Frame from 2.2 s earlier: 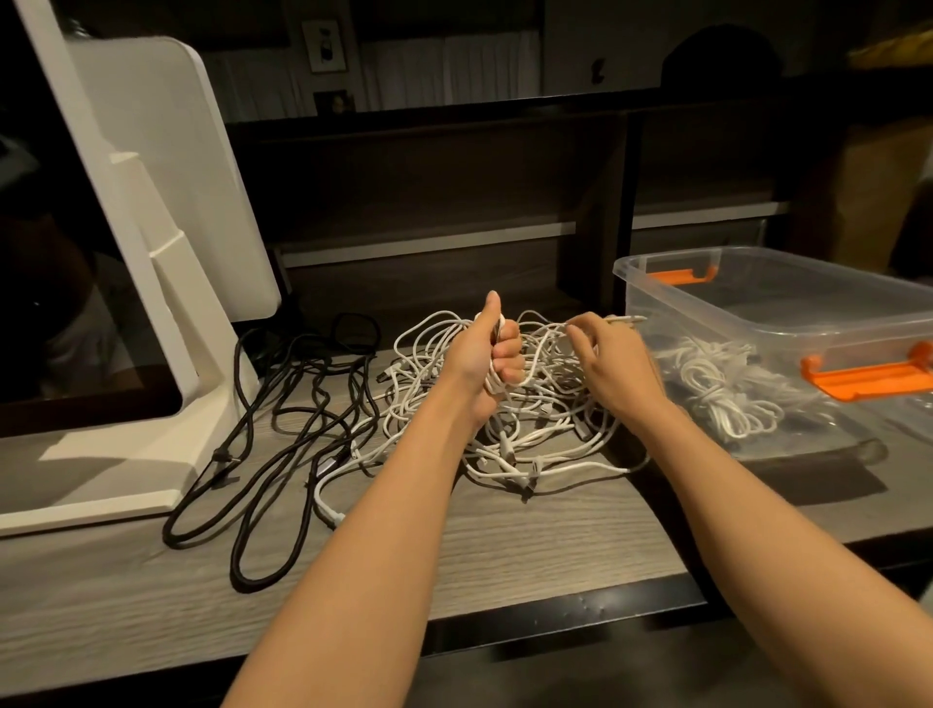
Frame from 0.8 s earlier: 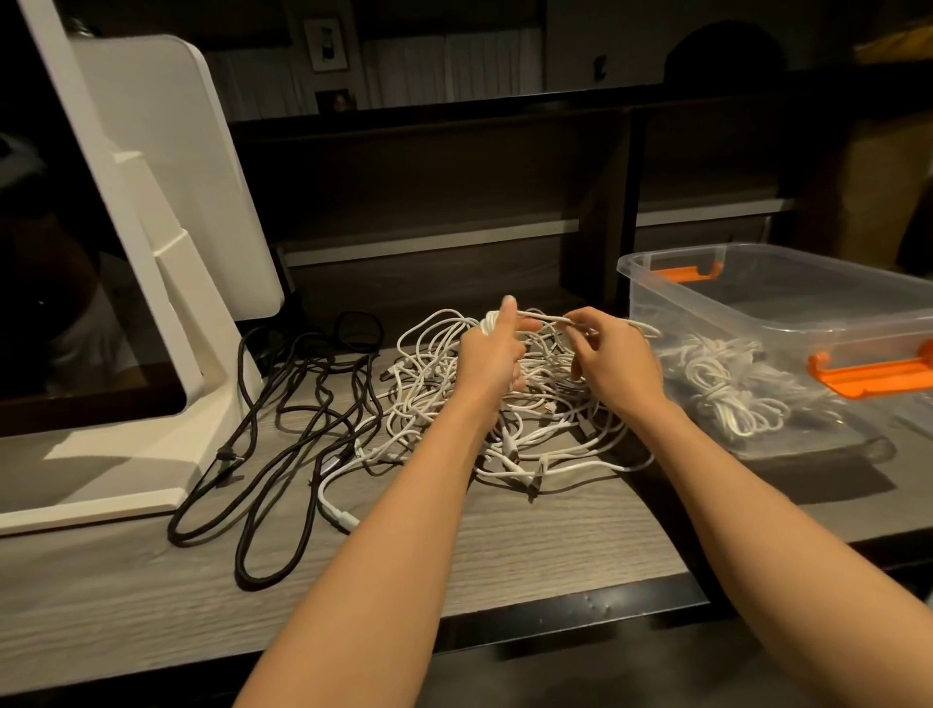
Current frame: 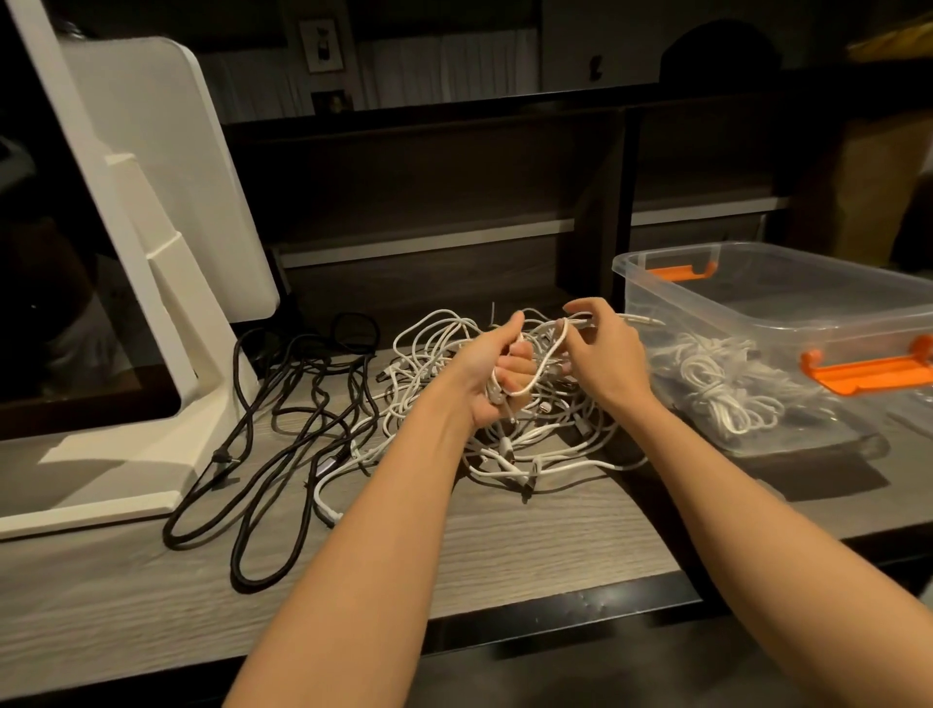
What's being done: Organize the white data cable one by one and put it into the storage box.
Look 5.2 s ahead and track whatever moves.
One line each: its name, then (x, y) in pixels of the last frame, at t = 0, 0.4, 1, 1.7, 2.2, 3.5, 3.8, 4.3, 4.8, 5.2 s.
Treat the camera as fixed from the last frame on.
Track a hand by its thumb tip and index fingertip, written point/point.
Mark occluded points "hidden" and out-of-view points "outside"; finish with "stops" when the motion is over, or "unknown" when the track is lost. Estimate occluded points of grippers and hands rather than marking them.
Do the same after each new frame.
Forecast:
white data cable: (522, 365) (546, 346) (496, 334) (509, 346) (499, 366) (531, 349) (524, 351) (516, 349) (478, 323) (486, 321)
left hand: (519, 316)/(518, 352) (539, 307)/(546, 370) (511, 307)/(539, 341) (500, 295)/(534, 321) (493, 316)/(507, 341) (530, 300)/(550, 371) (510, 293)/(548, 379) (522, 293)/(535, 341) (486, 289)/(519, 328) (501, 291)/(532, 328)
right hand: (560, 318)/(566, 304) (553, 303)/(542, 300) (561, 340)/(552, 336) (562, 343)/(551, 308) (554, 327)/(552, 325) (551, 307)/(541, 320) (536, 321)/(522, 340) (544, 299)/(525, 324) (546, 308)/(531, 345) (543, 348)/(522, 348)

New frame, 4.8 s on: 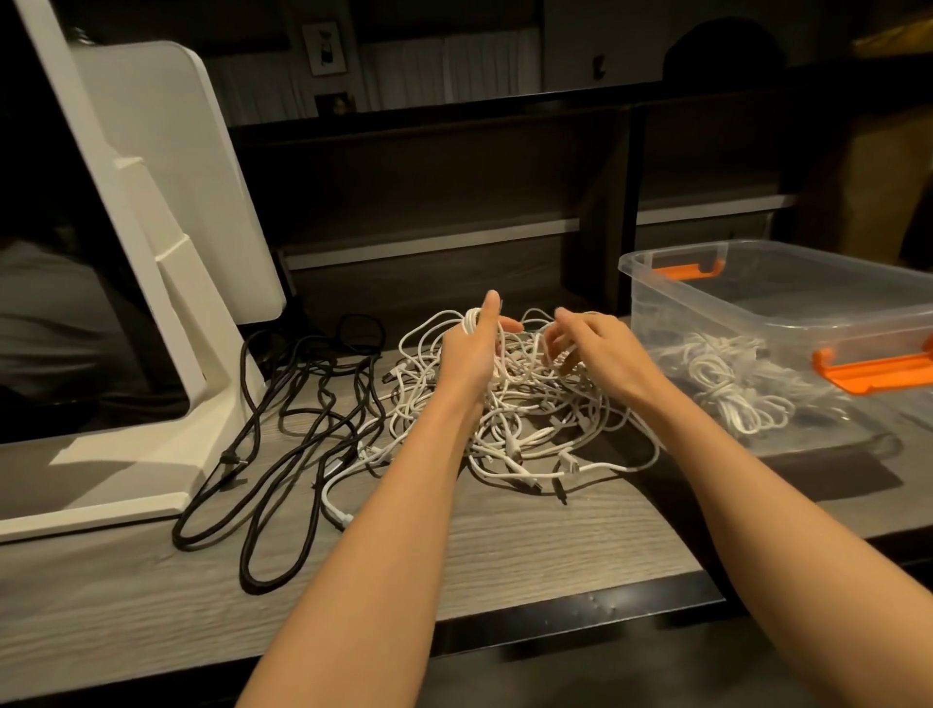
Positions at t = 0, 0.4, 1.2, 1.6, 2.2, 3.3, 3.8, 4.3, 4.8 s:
white data cable: (484, 324) (492, 322) (534, 348) (521, 341) (531, 354) (541, 364) (508, 349) (523, 345) (527, 357)
left hand: (491, 290)/(525, 328) (506, 291)/(538, 329) (523, 282)/(574, 346) (498, 329)/(520, 344) (520, 312)/(530, 339) (519, 310)/(536, 323) (495, 311)/(483, 330) (515, 295)/(532, 332) (529, 317)/(526, 351)
right hand: (552, 308)/(537, 345) (549, 348)/(528, 348) (539, 317)/(540, 351) (527, 369)/(548, 396) (528, 325)/(523, 336) (522, 330)/(540, 360) (499, 350)/(526, 384) (535, 344)/(543, 368) (528, 352)/(542, 379)

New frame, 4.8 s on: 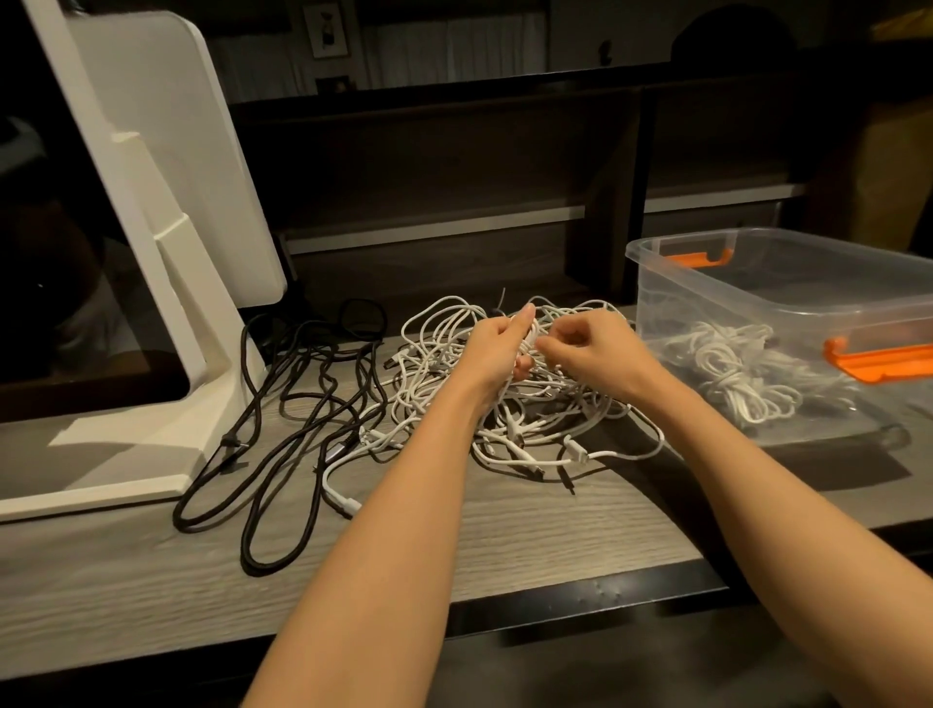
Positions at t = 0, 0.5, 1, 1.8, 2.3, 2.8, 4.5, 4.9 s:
white data cable: (531, 343) (527, 337) (543, 333) (551, 323) (564, 336) (535, 336) (726, 244) hidden
left hand: (533, 303)/(530, 337) (522, 300)/(542, 333) (537, 308)/(537, 321) (565, 331)/(561, 314) (575, 348)/(567, 325) (545, 335)/(529, 335) (720, 228)/(706, 220) (670, 236)/(690, 225)
right hand: (532, 338)/(545, 365) (531, 332)/(524, 341) (534, 334)/(538, 356) (561, 316)/(548, 322) (580, 303)/(577, 302) (539, 315)/(557, 309) (764, 229)/(752, 227) (732, 236)/(717, 241)

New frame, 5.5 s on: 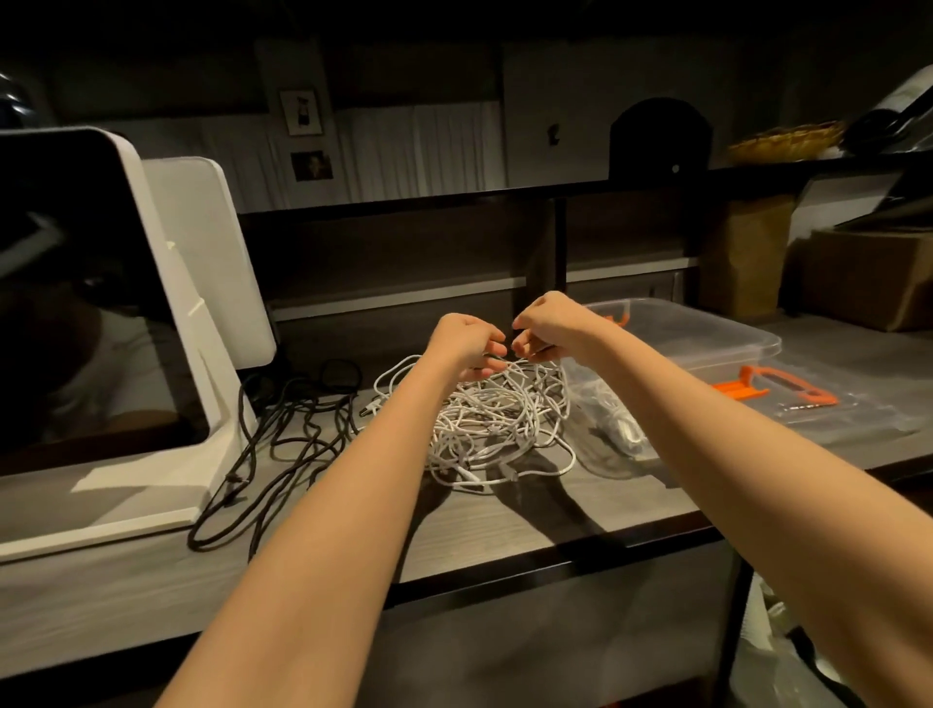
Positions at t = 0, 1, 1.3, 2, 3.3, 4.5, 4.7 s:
white data cable: hidden (483, 408) (459, 392) (470, 387) (464, 370) (471, 387) (480, 390)
left hand: (488, 333)/(501, 338) (470, 399)/(468, 401) (455, 365)/(457, 384) (466, 367)/(465, 392) (445, 340)/(473, 342) (472, 351)/(476, 406) (484, 363)/(473, 394)
right hand: (518, 325)/(514, 335) (495, 397)/(491, 391) (480, 390)/(469, 376) (487, 372)/(483, 374) (482, 386)/(481, 378) (481, 375)/(482, 371) (480, 375)/(482, 373)

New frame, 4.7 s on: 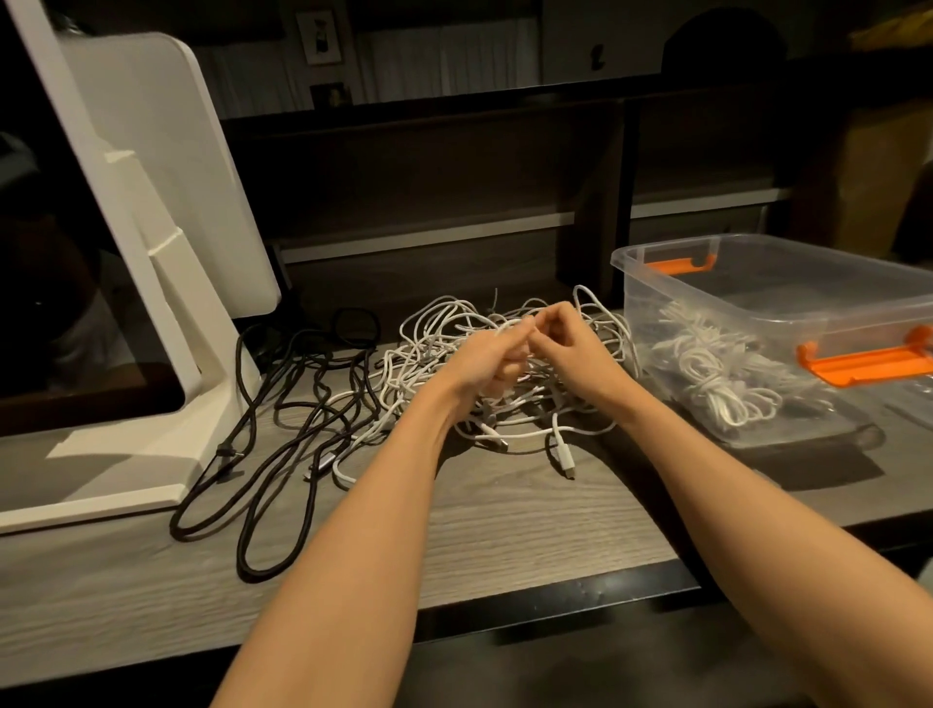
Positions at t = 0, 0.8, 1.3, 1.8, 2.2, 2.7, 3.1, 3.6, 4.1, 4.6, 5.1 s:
white data cable: (525, 350) (505, 329) (499, 328) (520, 344) (488, 329) (478, 353) (482, 346) (516, 347) (493, 329) (483, 327) (469, 344)
left hand: (532, 316)/(518, 357) (520, 331)/(524, 344) (511, 332)/(515, 345) (536, 353)/(527, 384) (478, 291)/(506, 326) (443, 300)/(474, 324) (470, 303)/(489, 331) (526, 303)/(534, 360) (498, 309)/(512, 342) (467, 294)/(501, 319) (434, 297)/(469, 315)
right hand: (524, 332)/(527, 329) (547, 307)/(533, 317) (538, 310)/(542, 325) (535, 336)/(544, 326) (540, 324)/(547, 352) (539, 355)/(538, 366) (517, 314)/(536, 315) (530, 330)/(531, 306) (541, 357)/(512, 323) (557, 339)/(542, 332) (549, 327)/(557, 338)

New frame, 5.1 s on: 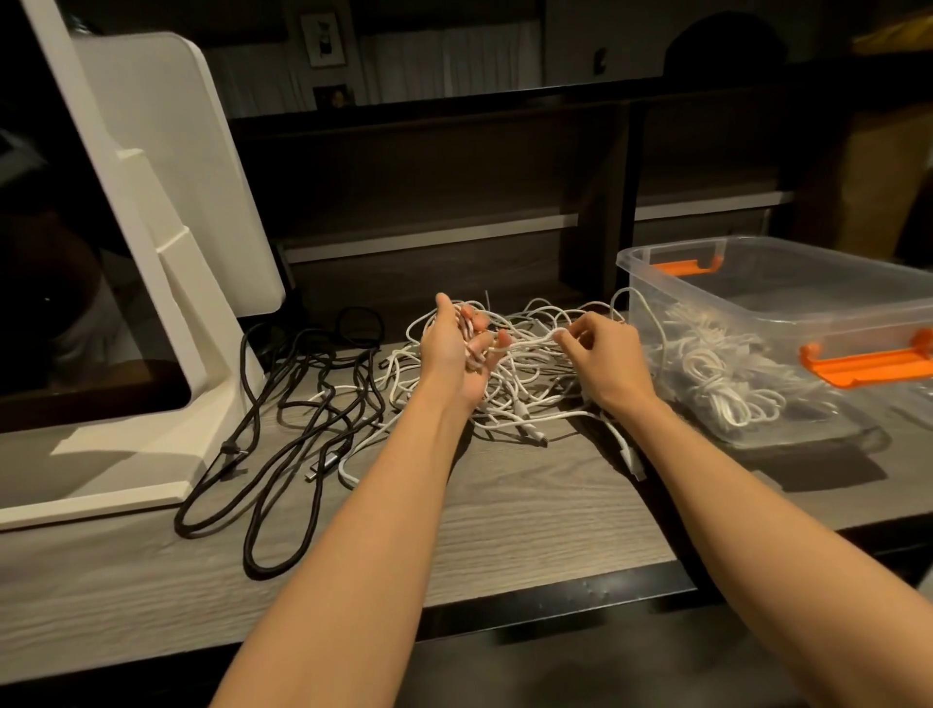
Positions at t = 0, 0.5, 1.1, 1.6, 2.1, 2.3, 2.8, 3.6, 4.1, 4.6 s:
white data cable: (474, 343) (528, 352) (522, 349) (515, 350) (494, 312) (491, 319) (466, 344) (531, 359) (475, 317) (489, 355)
left hand: (440, 296)/(474, 314) (518, 297)/(529, 366) (541, 355)/(533, 379) (548, 335)/(520, 382) (494, 280)/(516, 274) (474, 280)/(505, 277) (421, 300)/(464, 305) (530, 297)/(568, 372) (483, 299)/(512, 327) (467, 300)/(486, 318)
right hand: (554, 327)/(561, 338) (543, 313)/(536, 301) (544, 307)/(549, 325) (561, 303)/(565, 328) (533, 354)/(533, 369) (550, 358)/(537, 365) (588, 306)/(576, 305) (557, 305)/(549, 324) (531, 333)/(535, 358) (544, 322)/(538, 327)

